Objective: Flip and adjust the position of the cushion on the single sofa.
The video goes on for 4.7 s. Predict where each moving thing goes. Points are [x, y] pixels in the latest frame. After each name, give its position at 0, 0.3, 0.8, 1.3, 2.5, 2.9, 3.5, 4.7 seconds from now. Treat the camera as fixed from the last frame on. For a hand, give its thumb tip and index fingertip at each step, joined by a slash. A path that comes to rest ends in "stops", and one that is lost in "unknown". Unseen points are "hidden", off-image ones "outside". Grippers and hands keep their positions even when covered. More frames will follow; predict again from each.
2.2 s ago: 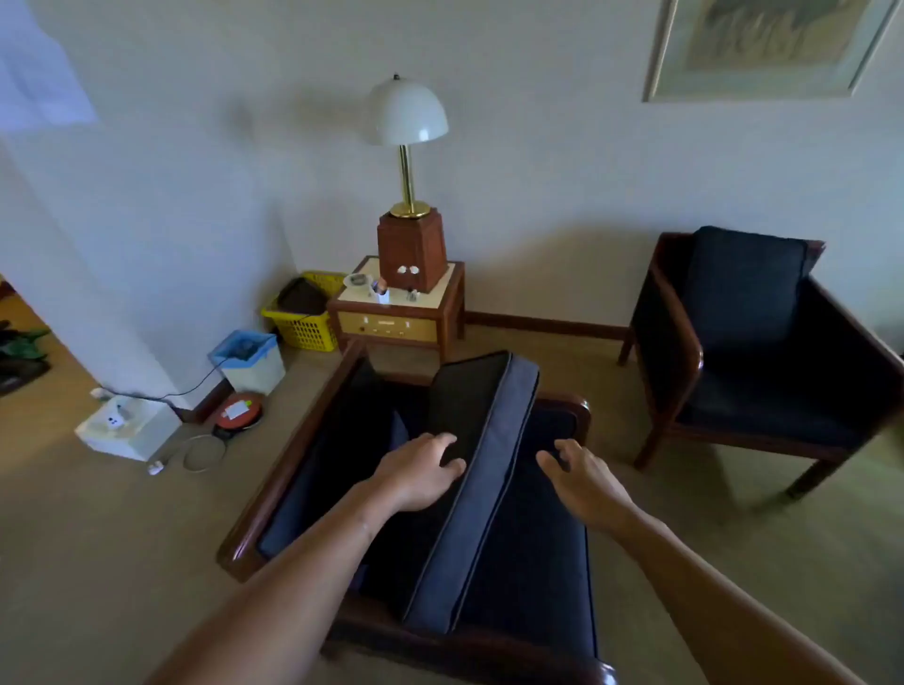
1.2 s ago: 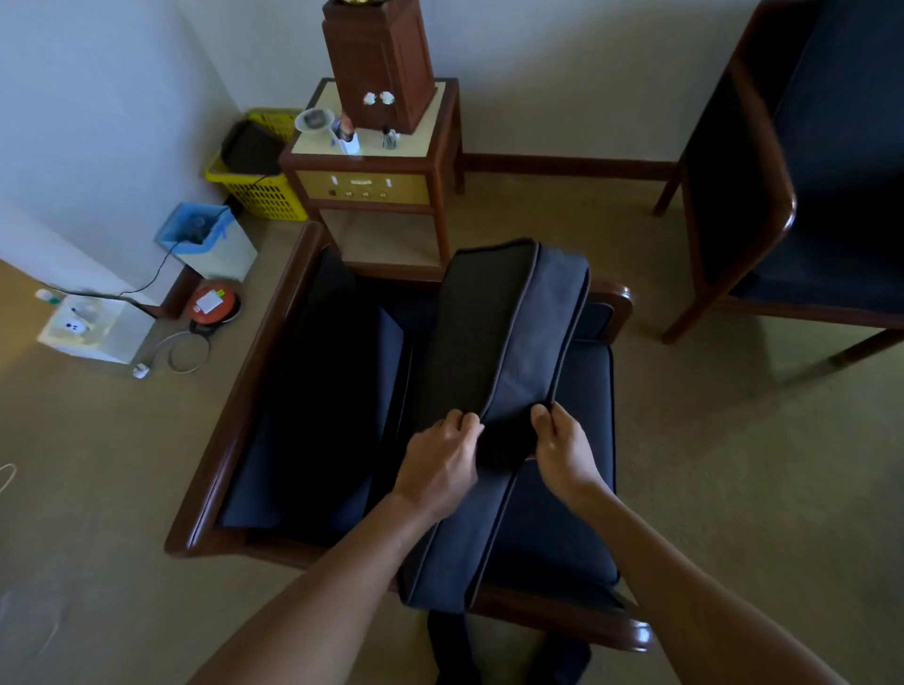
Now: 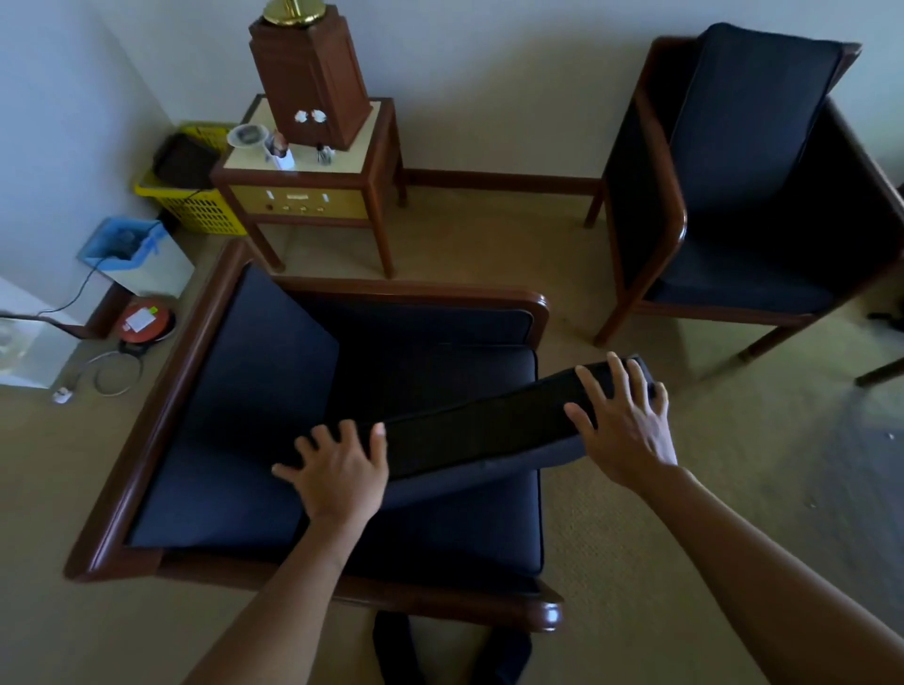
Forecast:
dark armchair back cushion: [487, 438] [489, 437] [475, 417] [515, 397] [315, 366] [255, 376] [249, 386] [454, 143]
left hand: [373, 433]/[350, 448] [346, 423]/[325, 423] [335, 425]/[333, 421] [337, 444]/[355, 434] [180, 553]/[193, 535] [150, 545]/[160, 556] [130, 547]/[149, 555] [620, 109]/[596, 93]
right hand: [573, 406]/[588, 371] [606, 374]/[612, 352] [614, 357]/[625, 358] [616, 315]/[624, 325] [317, 222]/[335, 211] [254, 251]/[272, 241] [257, 277]/[282, 264] [669, 118]/[674, 99]

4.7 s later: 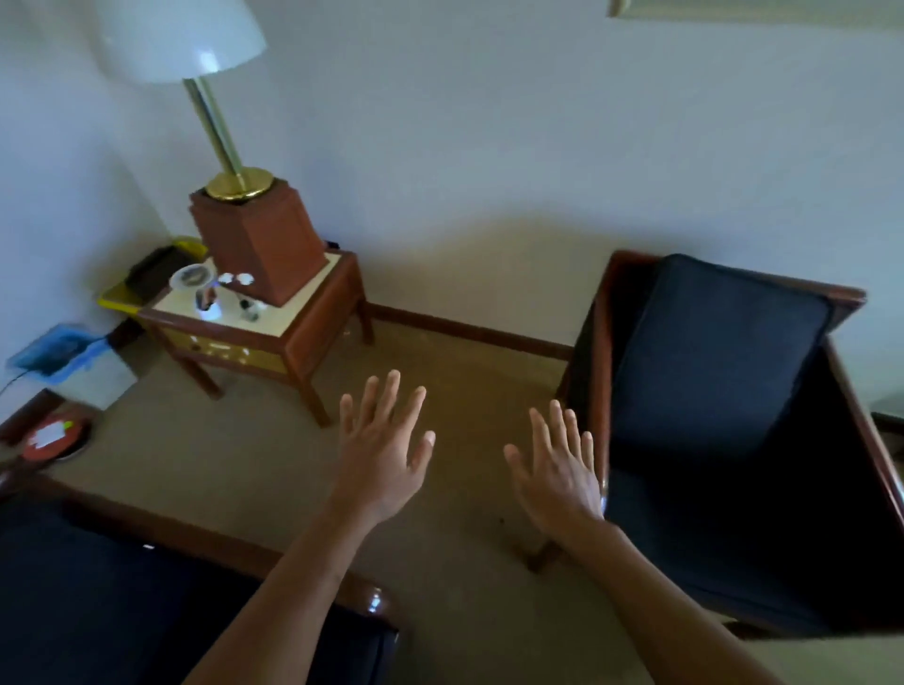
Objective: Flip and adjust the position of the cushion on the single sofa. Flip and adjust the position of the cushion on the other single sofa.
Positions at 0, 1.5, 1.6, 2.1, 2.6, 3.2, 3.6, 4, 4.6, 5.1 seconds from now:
dark armchair back cushion: [713, 360] [746, 305] [756, 304] [805, 320] [893, 352] outside [867, 345] [812, 397] [819, 389] [801, 361]
left hand: [431, 431]/[421, 389] [700, 269]/[670, 260] [700, 281]/[670, 262] [693, 349]/[673, 311] [764, 410]/[736, 347] [803, 353]/[779, 310] [824, 373]/[807, 335] [796, 430]/[773, 378] [688, 370]/[649, 366] [656, 344]/[640, 338]
right hand: [512, 441]/[537, 403] [748, 282]/[756, 280] [753, 283]/[762, 282] [796, 327]/[824, 305] [841, 354]/[826, 297] outside outside [891, 385]/[897, 383] [888, 374]/[895, 381] [900, 360]/[902, 369]

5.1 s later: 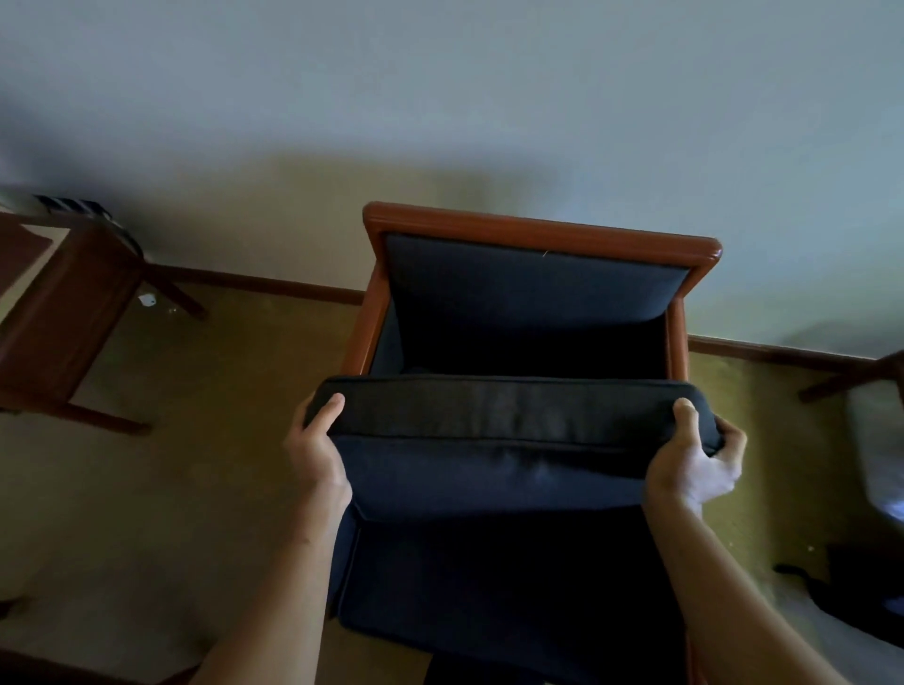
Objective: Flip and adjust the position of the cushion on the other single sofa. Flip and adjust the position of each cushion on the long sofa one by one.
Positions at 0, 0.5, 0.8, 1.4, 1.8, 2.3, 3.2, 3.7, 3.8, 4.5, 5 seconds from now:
dark armchair back cushion: [506, 445] [530, 295] [526, 275] [524, 293] [534, 296] [534, 296] hidden hidden hidden hidden hidden
left hand: [342, 395]/[328, 383] [397, 232]/[388, 237] [406, 222]/[394, 226] [394, 232]/[392, 250] [639, 310]/[625, 280] outside unknown
right hand: [695, 404]/[704, 411] [704, 278]/[724, 288] [675, 251]/[695, 260] [655, 280]/[686, 293] [778, 377]/[836, 356] outside unknown

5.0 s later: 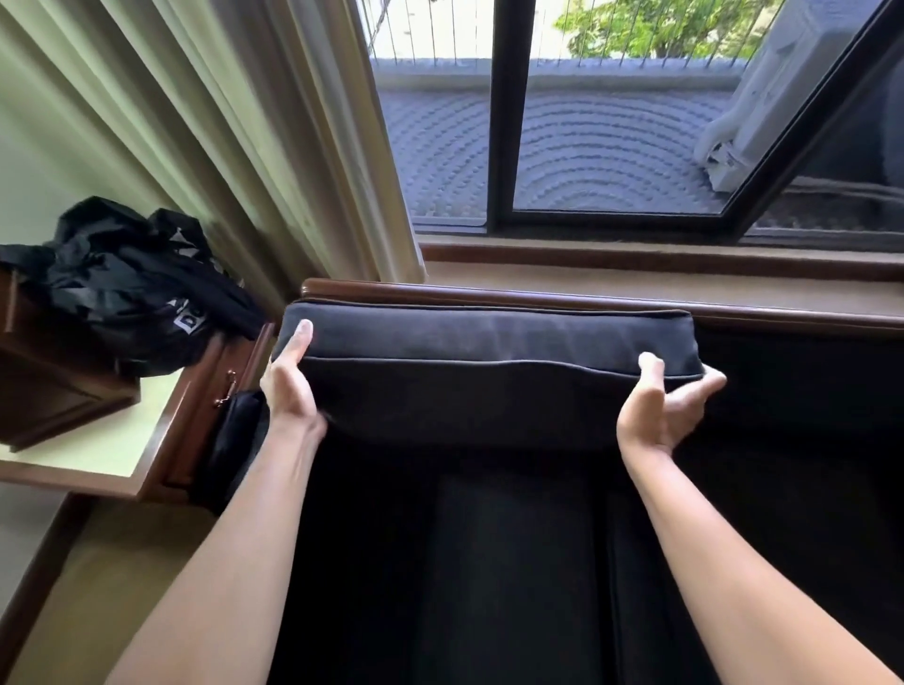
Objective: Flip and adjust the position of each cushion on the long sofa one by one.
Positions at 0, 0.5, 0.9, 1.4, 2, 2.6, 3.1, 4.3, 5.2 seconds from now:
dark sofa back cushion: [487, 374] [471, 384] [473, 386] [443, 368] stops
dark sofa back cushion: hidden hidden hidden [796, 605] [796, 605] [799, 604] [797, 612] [808, 628] [786, 587]
left hand: [320, 324]/[325, 327] [347, 319]/[336, 319] [343, 322]/[320, 325] [524, 427]/[515, 396] [763, 566]/[734, 537] [726, 562]/[660, 561] [742, 580]/[708, 575] [885, 682]/[836, 575] [657, 577]/[628, 554]
right hand: [654, 357]/[686, 368] [607, 352]/[626, 359] [598, 348]/[627, 347] [663, 485]/[697, 461] outside outside outside outside outside

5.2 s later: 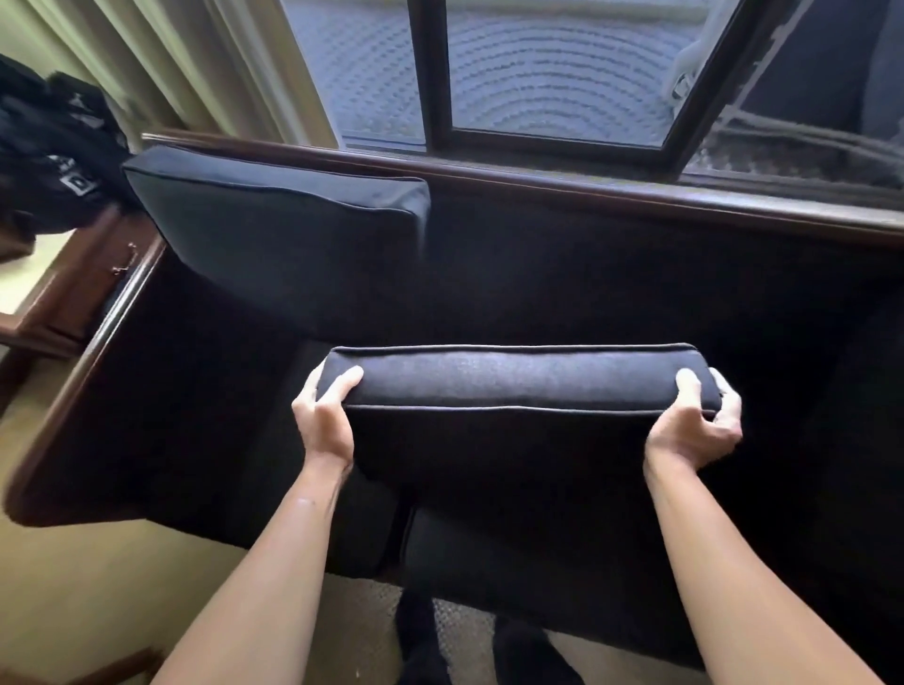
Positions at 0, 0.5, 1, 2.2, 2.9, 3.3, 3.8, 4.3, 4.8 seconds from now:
dark sofa back cushion: [511, 424] [596, 335] [582, 292] [550, 298] stops
dark sofa back cushion: [862, 452] [862, 452] [862, 452] [862, 452] [862, 452] outside outside outside outside
left hand: [355, 378]/[352, 367] [437, 242]/[433, 233] [467, 197]/[443, 199] [716, 300]/[703, 249] outside/[855, 394] outside/[834, 402] outside/[882, 431] outside outside
right hand: [689, 374]/[709, 368] [792, 305]/[811, 306] [726, 254]/[757, 259] [865, 351]/[895, 340] outside outside outside outside outside

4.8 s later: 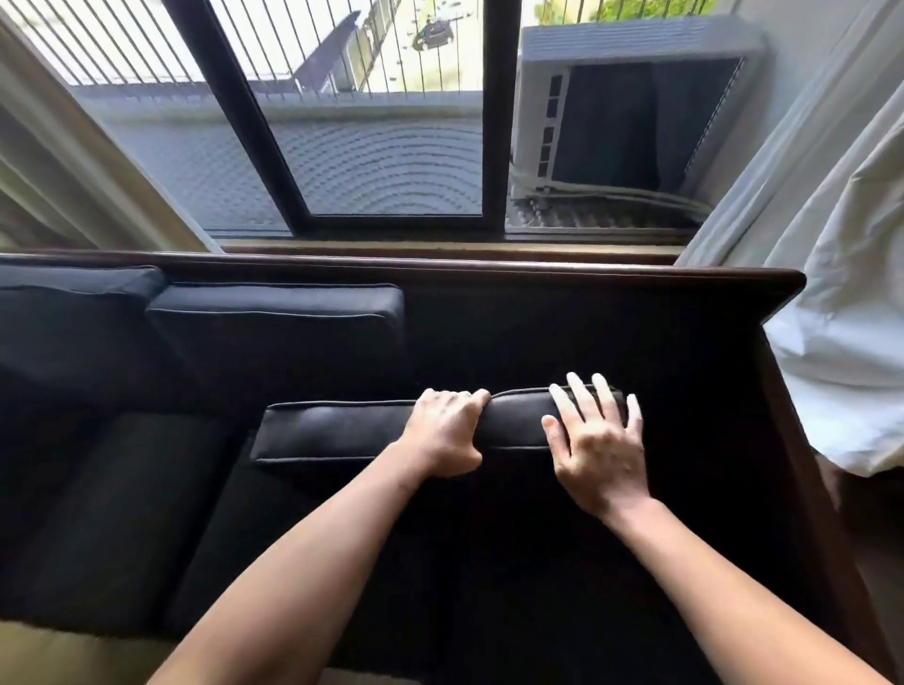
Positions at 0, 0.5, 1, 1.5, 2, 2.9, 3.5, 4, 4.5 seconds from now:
dark sofa back cushion: [282, 346] [282, 346] [282, 346] [282, 346] [282, 346] [282, 346] [282, 346] [308, 345] [309, 345]
dark sofa back cushion: [445, 466] [467, 474] [475, 457] [544, 414] [595, 379] [597, 382] [617, 376] stops
left hand: [476, 451]/[483, 412] [359, 424]/[343, 401] [314, 396]/[302, 389] [412, 340]/[396, 327] [507, 276]/[491, 280] [513, 316]/[500, 304] [299, 313]/[306, 307] [200, 298]/[159, 300] [192, 295]/[166, 303]
right hand: [554, 418]/[562, 388] [562, 433]/[575, 407] [606, 417]/[639, 408] [721, 356]/[742, 349] [783, 301]/[801, 300] [675, 326]/[671, 312] [433, 332]/[438, 313] [369, 301]/[403, 298] [395, 306]/[416, 316]

